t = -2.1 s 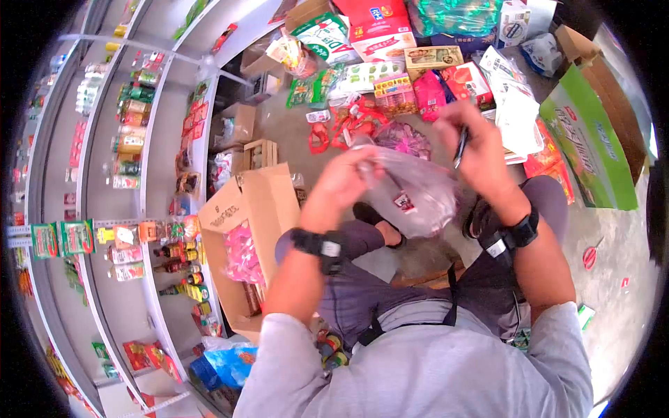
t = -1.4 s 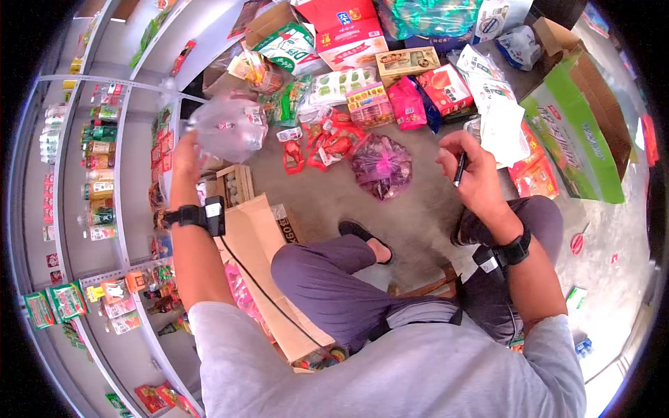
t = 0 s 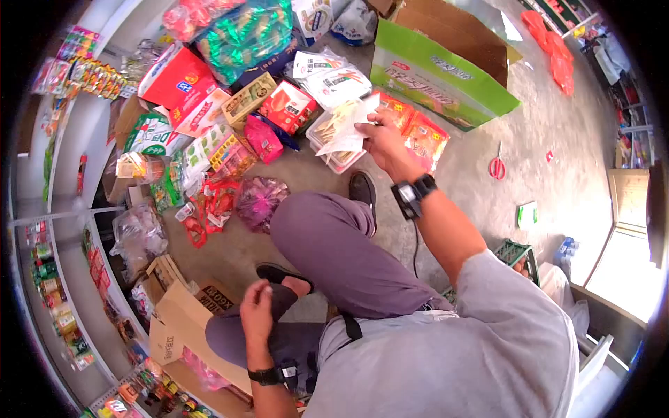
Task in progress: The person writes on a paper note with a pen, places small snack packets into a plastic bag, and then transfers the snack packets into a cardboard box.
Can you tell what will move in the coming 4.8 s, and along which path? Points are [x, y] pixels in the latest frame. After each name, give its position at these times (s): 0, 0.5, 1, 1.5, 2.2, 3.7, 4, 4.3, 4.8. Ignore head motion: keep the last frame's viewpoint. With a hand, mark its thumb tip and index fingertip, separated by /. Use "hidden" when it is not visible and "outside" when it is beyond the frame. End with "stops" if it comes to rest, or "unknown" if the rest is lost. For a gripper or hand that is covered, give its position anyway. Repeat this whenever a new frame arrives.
black pen: hidden [388, 319] [386, 346] [328, 294] [325, 302] [352, 286] stops
handwritten paper notes: [349, 126] [335, 313] [338, 311] [329, 314] [328, 314] [319, 311] stops
left hand: [269, 289]/[267, 282] [288, 306]/[303, 291] [316, 309]/[314, 295] [300, 302]/[305, 290] [306, 302]/[307, 291] [297, 302]/[296, 290] [300, 303]/[298, 291] stops
right hand: [359, 124]/[367, 117] [363, 333]/[359, 308] [361, 344]/[345, 331] [309, 304]/[303, 294] [309, 308]/[305, 301] [327, 281]/[326, 268] [329, 279]/[326, 268] stops

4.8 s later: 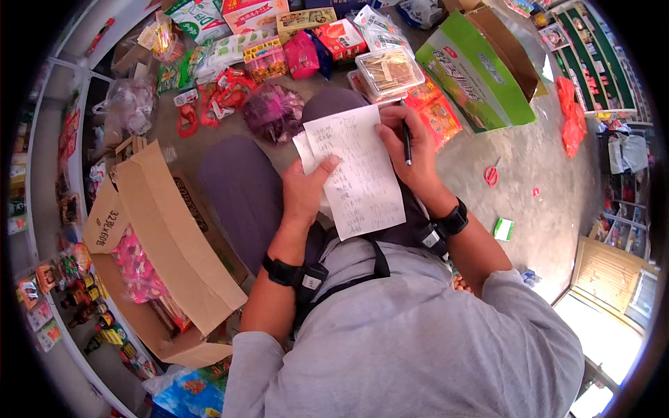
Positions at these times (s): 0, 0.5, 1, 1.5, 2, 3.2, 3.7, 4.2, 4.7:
black pen: [407, 141] [409, 141] [406, 139] [411, 122] [414, 124] [420, 123] [415, 127] [413, 127] [409, 125]
handwritten paper notes: [353, 171] [353, 169] [350, 161] [356, 149] stops
right hand: [383, 126]/[386, 114] [380, 131]/[385, 115] [375, 132]/[381, 109] [382, 118]/[388, 100] [383, 116]/[390, 102] [403, 105]/[392, 104] [391, 114]/[391, 108] [387, 115]/[388, 108] [381, 115]/[383, 106]

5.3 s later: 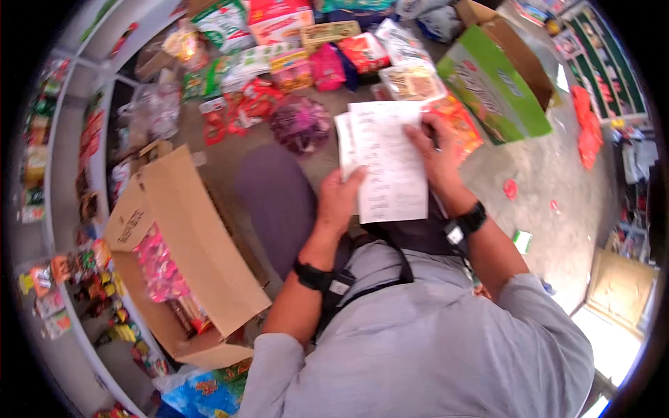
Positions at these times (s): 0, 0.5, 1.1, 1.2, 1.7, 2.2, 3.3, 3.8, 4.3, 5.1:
black pen: [433, 136] [434, 138] [434, 138] [433, 137] [433, 137] [433, 138] [447, 170] [419, 167] [410, 172] [413, 173]
right hand: [409, 130]/[413, 122] [407, 129]/[412, 121] [408, 129]/[412, 122] [408, 129]/[412, 122] [407, 129]/[412, 122] [406, 131]/[409, 122] [427, 147]/[403, 143] [392, 172]/[395, 165] [390, 173]/[392, 164] [398, 174]/[399, 162]

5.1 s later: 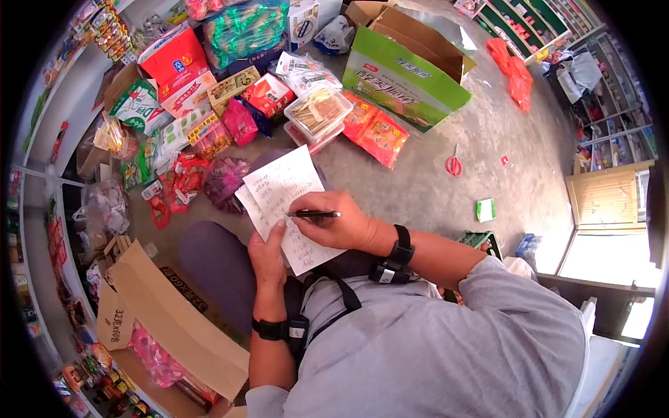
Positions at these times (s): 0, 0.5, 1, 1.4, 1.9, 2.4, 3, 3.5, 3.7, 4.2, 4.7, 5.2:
black pen: [315, 214] [318, 210] [319, 211] [339, 211] [353, 182] [336, 185] [338, 184] [339, 183] [373, 158] [470, 104] [448, 111] [444, 194]
handwritten paper notes: [293, 209] [294, 211] [293, 211] [293, 210] [296, 210] [297, 208] [295, 205] [296, 202] [295, 201] [290, 200] [288, 186] [305, 169]
green cardboard box: [408, 68] [408, 68] [408, 68] [408, 68] [408, 68] [408, 68] [408, 68] [408, 68] [408, 68] [411, 69] [404, 70] [434, 139]
left hand: [281, 222]/[278, 211] [281, 223]/[281, 212] [280, 222]/[279, 212] [281, 222]/[281, 211] [282, 223]/[283, 213] [286, 226]/[282, 215] [288, 228]/[284, 217] [289, 227]/[287, 219] [290, 229]/[285, 219] [290, 224]/[280, 212] [291, 197]/[280, 189] [305, 186]/[296, 176]
right hand: [300, 221]/[296, 211] [303, 220]/[297, 211] [301, 221]/[300, 211] [317, 220]/[315, 210] [328, 178]/[332, 161] [310, 190]/[315, 171] [312, 187]/[318, 168] [314, 184]/[321, 167] [355, 147]/[351, 141] [465, 100]/[474, 91] [446, 112]/[445, 111] [444, 199]/[445, 193]

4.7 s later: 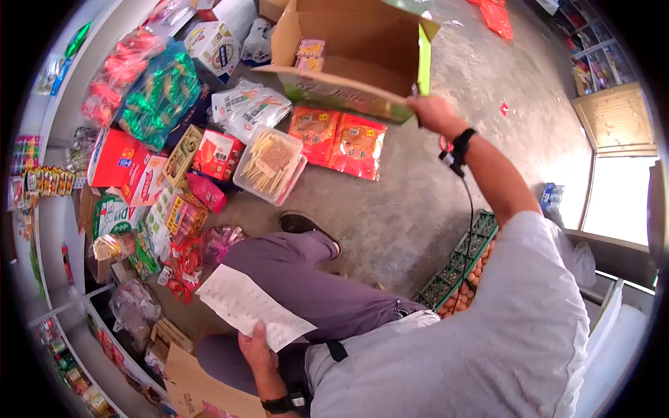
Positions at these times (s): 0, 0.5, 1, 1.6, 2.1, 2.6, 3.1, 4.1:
black pen: [417, 107] [432, 237] [487, 168] hidden hidden hidden hidden hidden
handwritten paper notes: [255, 307] [259, 296] [278, 282] [263, 279] [264, 275] [261, 277] [269, 273] [267, 276]
green cardboard box: [350, 57] [417, 138] [438, 177] stops
small pink and yellow snack box: [308, 65] [308, 65] [308, 65] [388, 141] [380, 143] [394, 149] [417, 187] [414, 189]
left hand: [260, 324]/[251, 309] [264, 320]/[256, 303] [283, 315]/[271, 291] [269, 304]/[254, 289] [271, 299]/[256, 285] [270, 305]/[252, 289] [275, 302]/[263, 284] [274, 306]/[263, 287]
right hand: [415, 110]/[414, 108] [433, 243]/[432, 236] [478, 158]/[470, 158] [401, 140]/[397, 149] [387, 141]/[385, 150] [396, 155]/[394, 165] [415, 196]/[413, 205] [411, 197]/[409, 206]

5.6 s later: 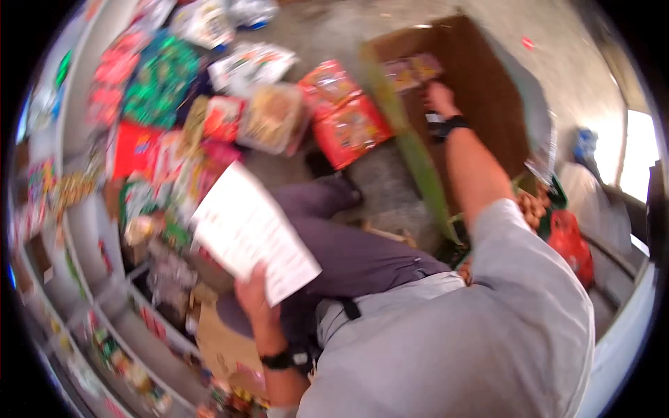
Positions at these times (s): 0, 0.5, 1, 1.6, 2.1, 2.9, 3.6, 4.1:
black pen: hidden [336, 234] [278, 318] [284, 313] [291, 312] [291, 311] [283, 316] [277, 307]
handwritten paper notes: [254, 232] [249, 265] stops
left hand: [261, 266]/[253, 250] [256, 288]/[252, 275] [257, 287]/[254, 275] [247, 283]/[250, 268] [246, 282]/[249, 267] [247, 281]/[249, 267] [250, 281]/[250, 270] [252, 280]/[251, 269]
right hand: [426, 82]/[421, 89] [323, 201]/[308, 233] [275, 313]/[259, 314] [283, 310]/[266, 312] [293, 309]/[273, 311] [293, 308]/[272, 310] [283, 311]/[265, 314] [277, 305]/[255, 304]

